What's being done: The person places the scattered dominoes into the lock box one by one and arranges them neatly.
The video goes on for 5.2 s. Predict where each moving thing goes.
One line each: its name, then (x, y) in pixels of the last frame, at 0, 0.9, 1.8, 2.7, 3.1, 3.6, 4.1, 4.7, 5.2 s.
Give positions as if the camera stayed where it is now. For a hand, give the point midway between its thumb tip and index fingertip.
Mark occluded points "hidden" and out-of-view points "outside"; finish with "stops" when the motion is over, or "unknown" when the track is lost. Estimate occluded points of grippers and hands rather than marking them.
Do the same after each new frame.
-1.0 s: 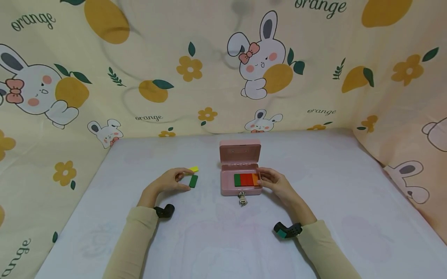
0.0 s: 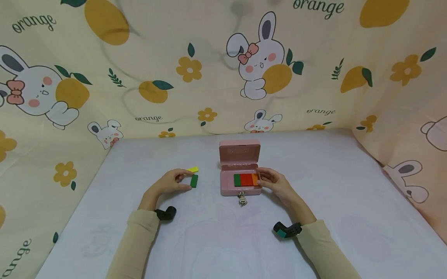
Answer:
green domino: (194, 181) (199, 178) (205, 175) (210, 176) (211, 174) (215, 174) (218, 175) (221, 175) (224, 175)
left hand: (196, 181) (202, 179) (208, 176) (213, 177) (214, 176) (218, 175) (220, 176) (224, 176) (227, 176)

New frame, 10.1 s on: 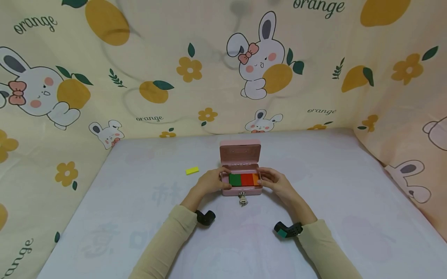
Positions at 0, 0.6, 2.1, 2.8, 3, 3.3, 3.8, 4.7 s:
left hand: (236, 180) (236, 181) (236, 180) (236, 178) (235, 177) (231, 174) (221, 170) (204, 169)

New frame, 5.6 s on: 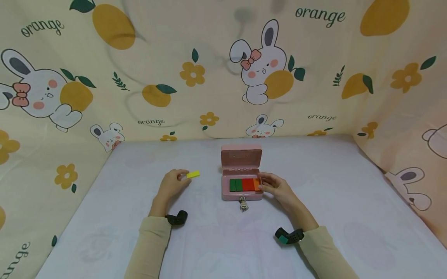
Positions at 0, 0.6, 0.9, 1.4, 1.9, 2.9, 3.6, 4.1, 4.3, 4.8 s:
left hand: (194, 176) (191, 177) (188, 179) (191, 180) (195, 179) (196, 176) (198, 178) (198, 178) (199, 177) (204, 177)

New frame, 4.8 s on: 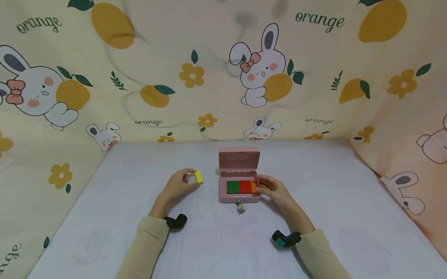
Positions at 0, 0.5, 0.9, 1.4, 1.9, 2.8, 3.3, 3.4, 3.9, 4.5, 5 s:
yellow domino: (199, 177) (204, 179) (206, 179) (209, 179) (215, 182) (224, 186) stops
left hand: (202, 178) (207, 179) (209, 181) (212, 181) (217, 184) (227, 188) stops

